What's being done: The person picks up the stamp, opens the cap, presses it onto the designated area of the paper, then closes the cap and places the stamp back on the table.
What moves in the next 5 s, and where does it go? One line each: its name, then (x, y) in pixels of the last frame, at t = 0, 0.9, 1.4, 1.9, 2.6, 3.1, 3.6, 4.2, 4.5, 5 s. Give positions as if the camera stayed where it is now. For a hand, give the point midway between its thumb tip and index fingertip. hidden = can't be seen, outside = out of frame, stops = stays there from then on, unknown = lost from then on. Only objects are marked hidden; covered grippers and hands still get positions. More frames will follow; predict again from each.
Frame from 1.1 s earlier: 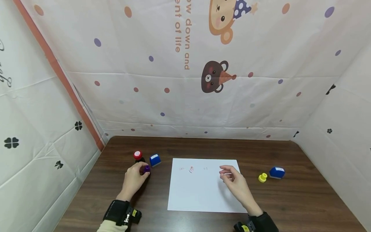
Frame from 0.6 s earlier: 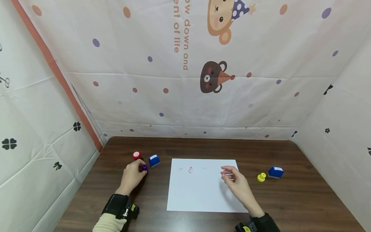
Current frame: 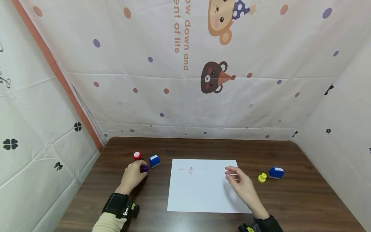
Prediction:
small yellow stamp: (262, 177) (262, 177) (262, 177) (261, 175) (258, 175) (241, 168) (224, 167) (207, 171) (203, 173) (202, 174)
yellow stamp cap: (261, 180) hidden hidden hidden (255, 176) (237, 168) (219, 167) (203, 171) (198, 173) (197, 174)
left hand: (147, 171) (146, 167) (153, 168) (162, 167) (172, 167) (183, 170) (192, 173) (198, 174) (200, 175) (200, 177)
right hand: (228, 175) (254, 174) (261, 175) (263, 177) (262, 176) (245, 170) (227, 170) (210, 173) (205, 176) (203, 177)

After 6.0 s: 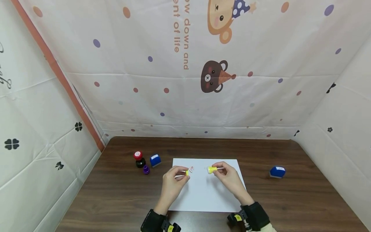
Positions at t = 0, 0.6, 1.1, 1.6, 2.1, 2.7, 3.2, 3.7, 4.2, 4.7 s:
small yellow stamp: (212, 169) (218, 165) (217, 166) (217, 166) (216, 166) (216, 166) (216, 166) (216, 166) (217, 166) (220, 167)
right hand: (215, 172) (220, 167) (219, 167) (219, 167) (218, 167) (218, 167) (218, 167) (218, 167) (219, 168) (222, 168)

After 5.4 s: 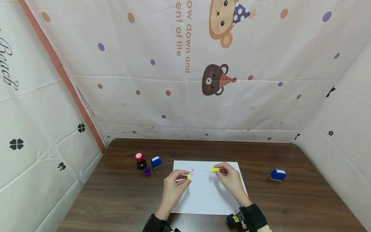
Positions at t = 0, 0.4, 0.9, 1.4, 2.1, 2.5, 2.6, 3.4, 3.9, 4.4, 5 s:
small yellow stamp: (215, 169) (204, 176) (200, 178) (199, 179) (199, 181) (198, 181) (198, 181) (198, 182) (197, 183) (195, 184) (180, 180)
yellow stamp cap: (189, 177) (192, 178) (194, 179) (194, 180) (194, 181) (193, 181) (193, 181) (193, 182) (194, 184) (193, 186) (180, 183)
left hand: (191, 179) (194, 180) (196, 181) (197, 181) (197, 183) (196, 183) (196, 183) (196, 185) (198, 187) (198, 187) (183, 182)
right hand: (217, 172) (206, 177) (201, 180) (201, 180) (200, 181) (199, 182) (199, 182) (199, 182) (199, 183) (197, 183) (210, 181)

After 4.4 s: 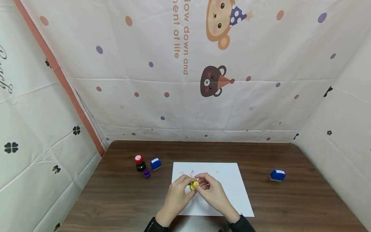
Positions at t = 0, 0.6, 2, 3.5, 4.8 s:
small yellow stamp: (194, 185) (180, 181) (137, 178) stops
yellow stamp cap: (192, 187) (179, 184) (138, 182) stops
left hand: (197, 188) (183, 183) (137, 181) (147, 177) (163, 180)
right hand: (197, 185) (209, 182) (247, 181) (272, 173) (279, 174)

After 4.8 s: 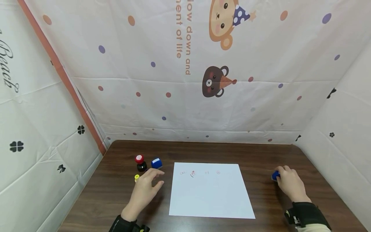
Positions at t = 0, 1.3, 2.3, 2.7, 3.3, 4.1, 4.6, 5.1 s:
blue rectangular stamp: (277, 175) (233, 172) (207, 181) (205, 181) (204, 182) (223, 176) (232, 171) (235, 170)
translucent grey stamp cap: (274, 180) (225, 171) (199, 181) (197, 181) (196, 182) (177, 172) stops
left hand: (164, 180) (187, 177) (200, 181) (200, 181) (199, 182) (179, 175) stops
right hand: (281, 176) (236, 173) (208, 181) (206, 181) (206, 181) (227, 176) (236, 171) (236, 169)

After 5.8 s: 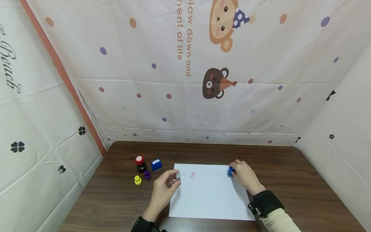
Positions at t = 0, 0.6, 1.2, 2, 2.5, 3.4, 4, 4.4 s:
blue rectangular stamp: (231, 171) (230, 171) (230, 171) (230, 172) (230, 172) (230, 171) (233, 169) (234, 164)
right hand: (233, 171) (232, 171) (231, 172) (232, 171) (231, 172) (231, 171) (234, 168) (236, 164)

